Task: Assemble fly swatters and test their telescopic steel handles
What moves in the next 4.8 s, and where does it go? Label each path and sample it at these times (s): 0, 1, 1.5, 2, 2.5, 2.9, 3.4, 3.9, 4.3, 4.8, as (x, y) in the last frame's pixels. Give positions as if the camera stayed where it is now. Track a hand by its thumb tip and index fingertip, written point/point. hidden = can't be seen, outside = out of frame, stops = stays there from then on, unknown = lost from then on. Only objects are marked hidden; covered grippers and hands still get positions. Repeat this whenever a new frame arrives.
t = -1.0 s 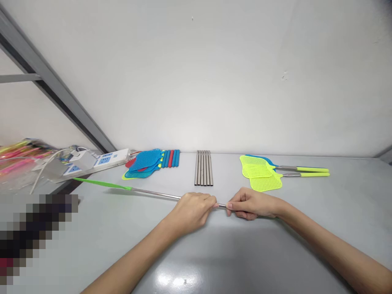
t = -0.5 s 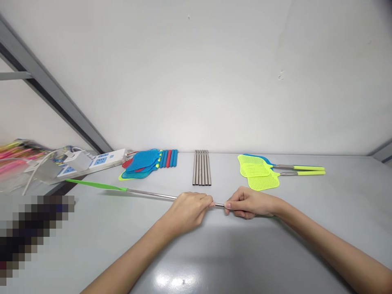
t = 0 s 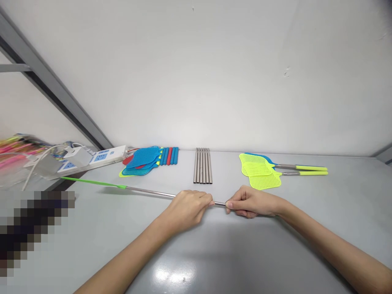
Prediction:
green fly swatter with telescopic steel handle: (167, 194) (168, 192) (172, 190) (175, 192) (176, 191) (176, 191) (179, 188) (178, 190) (175, 189) (175, 189)
left hand: (210, 203)/(206, 209) (215, 203)/(209, 206) (219, 206)/(222, 208) (216, 204)/(219, 210) (217, 203)/(216, 208) (217, 203)/(213, 209) (218, 200)/(210, 206) (213, 201)/(206, 206) (210, 200)/(204, 205) (208, 199)/(204, 204)
right hand: (229, 207)/(232, 218) (229, 203)/(229, 215) (228, 202)/(228, 214) (227, 202)/(226, 214) (227, 202)/(228, 214) (226, 202)/(232, 215) (226, 202)/(240, 212) (227, 203)/(240, 212) (227, 204)/(241, 212) (226, 202)/(236, 214)

